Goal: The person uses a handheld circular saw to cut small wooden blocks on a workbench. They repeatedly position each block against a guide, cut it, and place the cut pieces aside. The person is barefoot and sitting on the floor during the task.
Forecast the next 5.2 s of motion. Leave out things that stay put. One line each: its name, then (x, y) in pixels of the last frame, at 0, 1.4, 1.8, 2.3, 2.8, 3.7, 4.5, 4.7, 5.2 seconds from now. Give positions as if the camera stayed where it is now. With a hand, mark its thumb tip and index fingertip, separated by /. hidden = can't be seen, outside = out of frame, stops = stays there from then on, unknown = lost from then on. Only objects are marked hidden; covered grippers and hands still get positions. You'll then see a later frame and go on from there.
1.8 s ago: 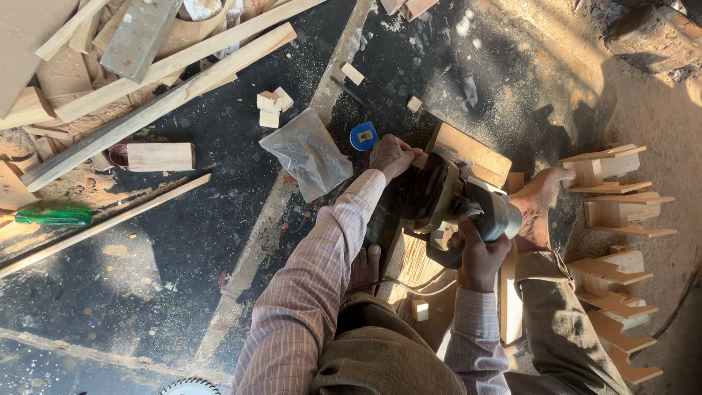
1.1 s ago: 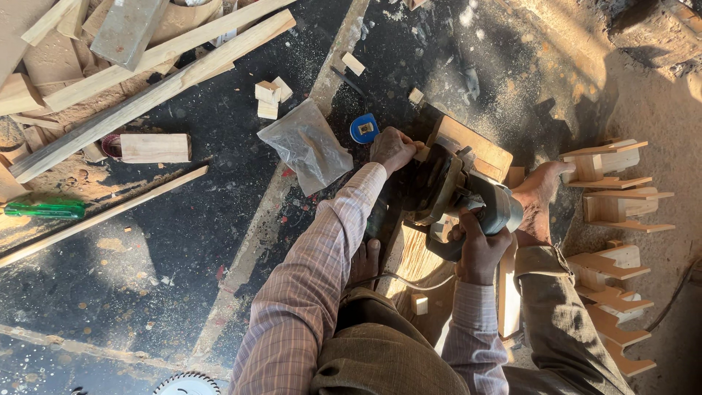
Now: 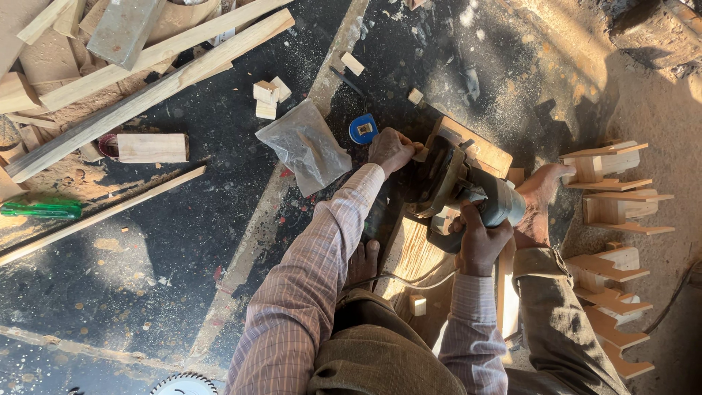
handheld circular saw: (456, 191) (472, 173) (479, 197) (425, 177) (393, 181) (335, 167) (347, 138) (356, 139) (356, 139)
small cut wooden block: (420, 155) (400, 148) (320, 154) (244, 164) (231, 135) stops
small wooden template block: (418, 305) (418, 305) (418, 305) (418, 305) (418, 305) (418, 305) (418, 305) (418, 305) (421, 287)
left hand: (423, 147)/(413, 150) (402, 141)/(400, 142) (316, 155)/(311, 148) (235, 166)/(223, 158) (287, 224)/(284, 222) (358, 278)/(355, 267) (368, 270)/(364, 257) stops
right hand: (465, 203)/(470, 206) (478, 187)/(503, 174) (501, 209)/(512, 202) (461, 184)/(463, 185) (429, 185)/(429, 185) (382, 142)/(378, 146) (411, 107)/(400, 103) (455, 136)/(452, 125) (408, 290)/(424, 280)

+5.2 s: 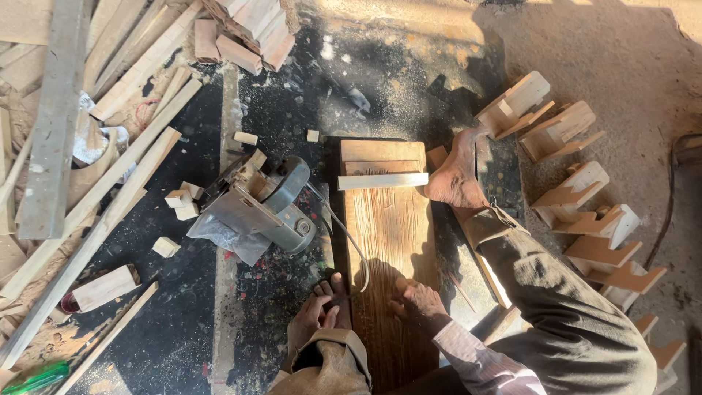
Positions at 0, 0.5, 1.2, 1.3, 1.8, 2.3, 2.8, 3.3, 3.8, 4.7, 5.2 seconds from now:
pale wooden strip: (383, 181) (383, 181) (383, 181) (383, 181) (391, 176) (384, 179) (385, 179) (387, 179) (390, 179) (404, 176) (403, 176)
small wooden template block: (397, 296) (379, 253) (352, 187) (352, 187) (348, 182) (350, 182) (348, 181) (349, 181) (349, 181) hidden hidden
left hand: (336, 309)/(328, 297) (368, 248)/(357, 225) (358, 211)/(337, 187) (357, 209)/(338, 187) (349, 194)/(342, 187) (350, 205)/(339, 186) (350, 206)/(339, 185) (352, 204)/(339, 183) (351, 202)/(336, 177) (351, 186)/(350, 174) (351, 183)/(351, 173)
right hand: (387, 305)/(399, 289) (357, 186)/(357, 159) (358, 182)/(356, 175) (361, 183)/(359, 176) (353, 196)/(354, 170) (353, 192)/(348, 171) (350, 192)/(346, 172) (353, 192)/(346, 173) (352, 192)/(347, 173) stops

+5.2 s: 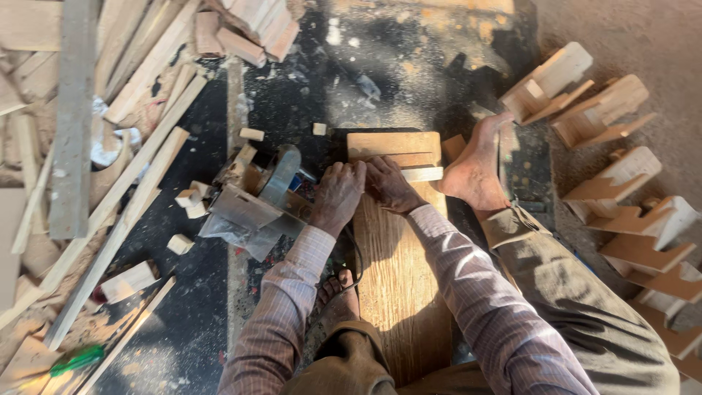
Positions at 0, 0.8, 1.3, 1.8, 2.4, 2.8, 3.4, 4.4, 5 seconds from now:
thin pencil: hidden hidden hidden hidden (372, 186) (458, 254) hidden (373, 184) (371, 187)
left hand: (356, 180)/(355, 170) (350, 190)/(341, 168) (350, 195)/(337, 166) (354, 192)/(352, 170) (357, 185)/(353, 173) (349, 188)/(353, 175) stops
right hand: (362, 189)/(357, 167) (360, 190)/(357, 171) (360, 190)/(356, 169) (362, 191)/(357, 169) (365, 191)/(360, 159) (462, 263)/(473, 247) (468, 296)/(473, 283) (381, 190)/(381, 180) (379, 194)/(377, 192)

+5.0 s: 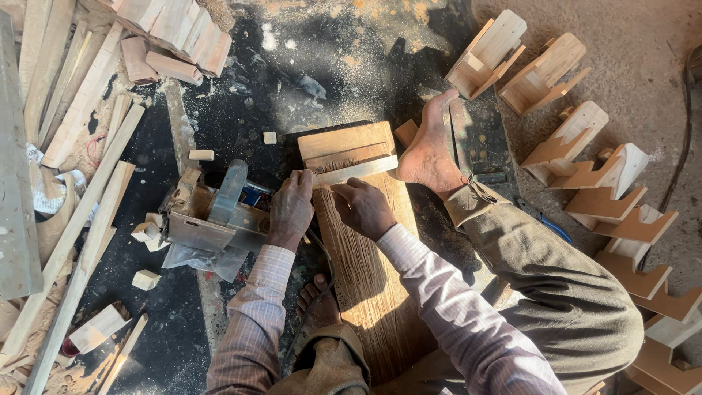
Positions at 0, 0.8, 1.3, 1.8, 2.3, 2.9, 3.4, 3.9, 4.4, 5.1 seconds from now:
handheld circular saw: (215, 211) (215, 211) (211, 223) (238, 237) (344, 257) (361, 262) (360, 243) (339, 221) (324, 219) (314, 225)
pale wooden strip: (353, 171) (348, 174) (348, 174) (348, 174) (348, 174) (348, 174) (337, 175) (306, 182) stops
thin pencil: (326, 189) (444, 260) hidden hidden hidden hidden hidden hidden hidden hidden
left hand: (307, 192)/(307, 176) (400, 270)/(407, 262) (259, 187)/(221, 167) (270, 236)/(232, 212) (389, 323)/(371, 270) (286, 215)/(277, 200) (297, 191)/(291, 175) (292, 194)/(284, 176) (289, 184)/(289, 174) (291, 180)/(292, 172)
right hand: (335, 194)/(333, 192) (452, 266)/(455, 260) (432, 251)/(439, 239) (370, 235)/(362, 209) (409, 243)/(384, 254) (397, 260)/(389, 259) (391, 252)/(387, 242) (349, 232)/(351, 225) (332, 229)/(337, 216) (324, 223)/(328, 221)

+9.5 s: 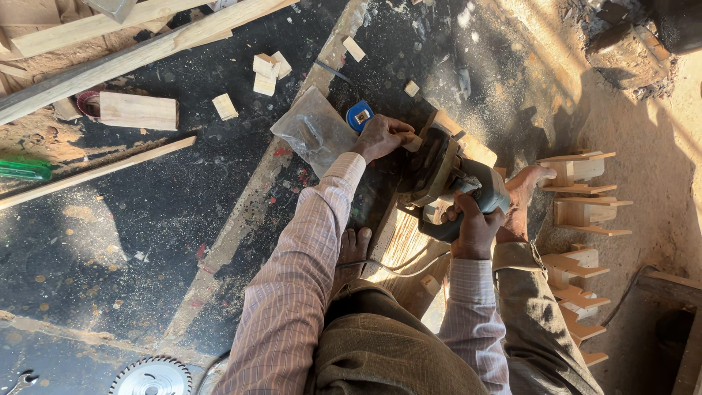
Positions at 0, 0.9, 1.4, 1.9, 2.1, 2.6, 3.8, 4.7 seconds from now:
handheld circular saw: (451, 183) (452, 177) (459, 169) (464, 185) (465, 191) (413, 162) (354, 117) (357, 111)
small cut wooden block: (412, 143) (412, 143) (407, 145) (388, 122) (352, 126) (212, 152) stops
left hand: (415, 138)/(413, 130) (415, 137)/(413, 131) (409, 139)/(408, 133) (382, 124)/(380, 112) (348, 129)/(343, 119) (202, 171)/(168, 154) (206, 211)/(199, 201) (204, 211)/(201, 200)
right hand: (459, 194)/(466, 197) (460, 188)/(465, 189) (463, 179)/(467, 179) (480, 192)/(499, 179) (493, 203)/(504, 195) (454, 170)/(456, 175) (405, 97)/(403, 98) (464, 183)/(470, 175)

